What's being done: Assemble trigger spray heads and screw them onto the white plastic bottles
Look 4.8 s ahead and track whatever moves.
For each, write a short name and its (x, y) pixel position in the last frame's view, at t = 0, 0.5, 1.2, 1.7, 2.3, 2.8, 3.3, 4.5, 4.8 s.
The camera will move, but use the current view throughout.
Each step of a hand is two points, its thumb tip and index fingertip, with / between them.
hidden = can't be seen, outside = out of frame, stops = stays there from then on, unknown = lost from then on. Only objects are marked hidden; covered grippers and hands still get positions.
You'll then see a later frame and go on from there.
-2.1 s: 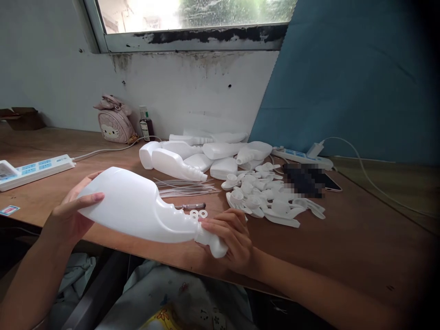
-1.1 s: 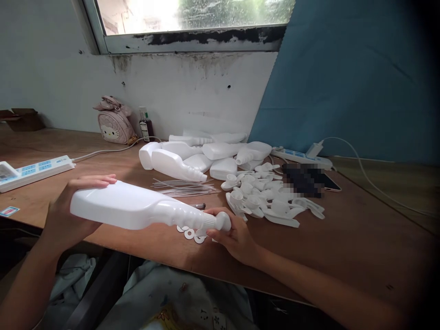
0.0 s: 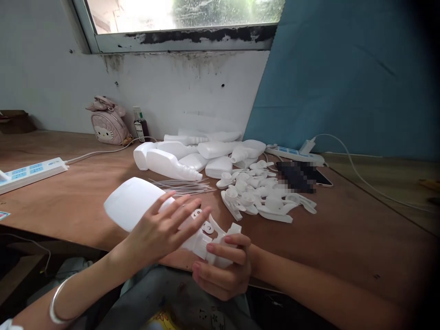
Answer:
white spray bottle with trigger head: (155, 215) (90, 155) (100, 161) (113, 151) hidden hidden (115, 134) (111, 136) (111, 136)
white trigger spray head: hidden (232, 202) (232, 202) (232, 202) (232, 202) (232, 202) (232, 202) (196, 216) (198, 220)
left hand: (182, 221)/(208, 213) (113, 138)/(100, 123) (106, 134)/(102, 131) (127, 160)/(112, 156) unknown

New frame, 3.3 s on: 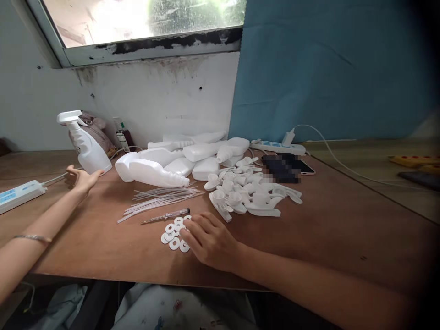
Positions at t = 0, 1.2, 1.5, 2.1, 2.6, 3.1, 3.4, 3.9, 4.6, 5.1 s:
white trigger spray head: (220, 204) (183, 225) (184, 229) (183, 254) (178, 257) (176, 255) (177, 253) (176, 252) (177, 256) (175, 255)
white ring washer: hidden (169, 230) (162, 237) (167, 251) (174, 252) stops
left hand: (112, 165)/(87, 155) (170, 232)/(171, 226) (167, 236)/(168, 226) (173, 252)/(182, 242) (178, 265)/(176, 252) (177, 261)/(179, 250) (177, 259)/(179, 250) (173, 260)/(175, 255) (171, 259)/(176, 242) (139, 216)/(143, 215)
right hand: (189, 231)/(185, 230) (190, 231)/(185, 228) (189, 236)/(184, 227) (182, 264)/(180, 244) (182, 269)/(178, 258) (183, 261)/(177, 255) (183, 260)/(176, 255) (181, 260)/(176, 258) (186, 262)/(178, 243) (184, 261)/(176, 245)

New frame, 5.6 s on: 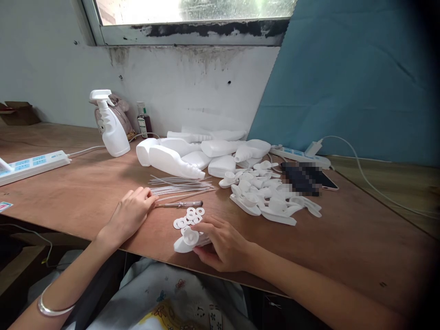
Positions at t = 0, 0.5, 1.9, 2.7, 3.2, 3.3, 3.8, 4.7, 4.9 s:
white plastic bottle: (171, 162) (171, 162) (171, 162) (171, 162) (171, 162) (171, 162) (171, 162) (174, 168) (158, 158)
white trigger spray head: (190, 241) (191, 240) (196, 241) (195, 240) (196, 239) (196, 239) (203, 220) (235, 203) (238, 199)
thin white dip tube: (175, 195) (192, 159) (161, 174) (189, 169) (189, 171) (177, 165) (127, 184) (170, 223) (176, 210)
left hand: (152, 201)/(153, 205) (185, 208)/(185, 210) (196, 233)/(192, 235) (193, 226)/(189, 237) (194, 229)/(187, 242) (194, 227)/(187, 238) (184, 207)/(183, 216) (163, 167)/(162, 156) (153, 155)/(149, 144)
right hand: (197, 247)/(192, 231) (197, 247)/(193, 231) (198, 247)/(193, 232) (196, 247)/(193, 232) (196, 246)/(194, 234) (196, 246)/(194, 231) (202, 227)/(203, 214) (242, 189)/(232, 194) (248, 187)/(238, 191)

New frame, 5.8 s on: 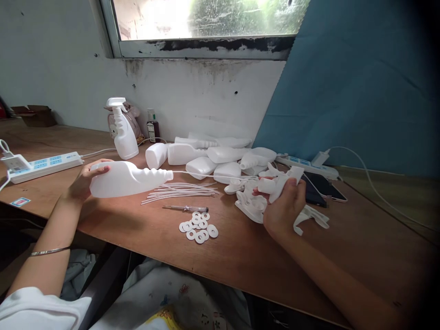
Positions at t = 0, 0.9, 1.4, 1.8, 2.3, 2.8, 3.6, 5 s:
white plastic bottle: (127, 180) (127, 183) (125, 183) (125, 185) (125, 184) (162, 192) (167, 204) (170, 197)
white trigger spray head: (280, 185) (278, 186) (278, 186) (280, 186) (279, 187) (249, 198) (237, 208) (242, 204)
thin white dip tube: (214, 176) (214, 181) (213, 181) (214, 182) (214, 181) (220, 193) hidden hidden
left hand: (112, 167)/(116, 164) (112, 171)/(115, 168) (109, 170)/(111, 168) (109, 171)/(111, 170) (108, 173)/(112, 169) (144, 176)/(149, 175) (149, 186)/(156, 188) (137, 176)/(145, 173)
right hand: (291, 177)/(283, 180) (288, 179)/(278, 182) (288, 179)/(279, 182) (291, 179)/(283, 179) (289, 179)/(280, 181) (244, 193)/(247, 188) (221, 217)/(230, 203) (224, 209)/(228, 199)

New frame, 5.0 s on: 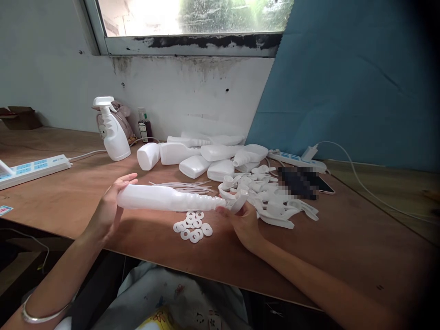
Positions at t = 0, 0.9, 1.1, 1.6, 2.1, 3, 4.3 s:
white plastic bottle: (162, 198) (162, 196) (162, 195) (163, 186) (160, 185) (155, 184) (155, 192)
white trigger spray head: (234, 202) (235, 201) (234, 201) (235, 202) (235, 203) (232, 207) (225, 210)
left hand: (127, 178)/(137, 174) (129, 183)/(123, 166) (131, 190)/(122, 161) (136, 193)/(116, 153) unknown
right hand: (217, 207)/(221, 197) (220, 203)/(222, 197) (220, 203)/(222, 195) (220, 203)/(221, 196) (219, 203)/(220, 195) (212, 213)/(219, 204) (211, 213)/(210, 205)

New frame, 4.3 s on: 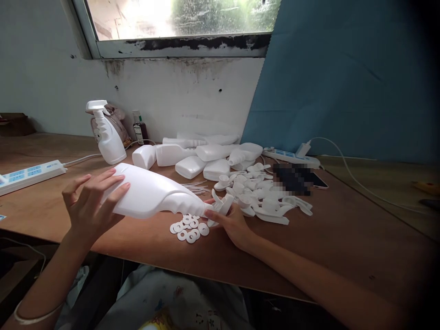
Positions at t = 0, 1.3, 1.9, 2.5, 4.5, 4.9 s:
white plastic bottle: (150, 194) (153, 197) (130, 217) (111, 195) hidden (121, 147)
white trigger spray head: (220, 209) (220, 209) (211, 221) (81, 150) hidden (110, 108)
left hand: (126, 199)/(132, 191) (149, 208)/(160, 185) (179, 215)/(196, 197) (122, 163)/(121, 148) unknown
right hand: (205, 213)/(205, 205) (204, 213)/(204, 207) (199, 229)/(199, 221) (208, 223)/(199, 237) (197, 227)/(201, 247) (206, 213)/(204, 221)

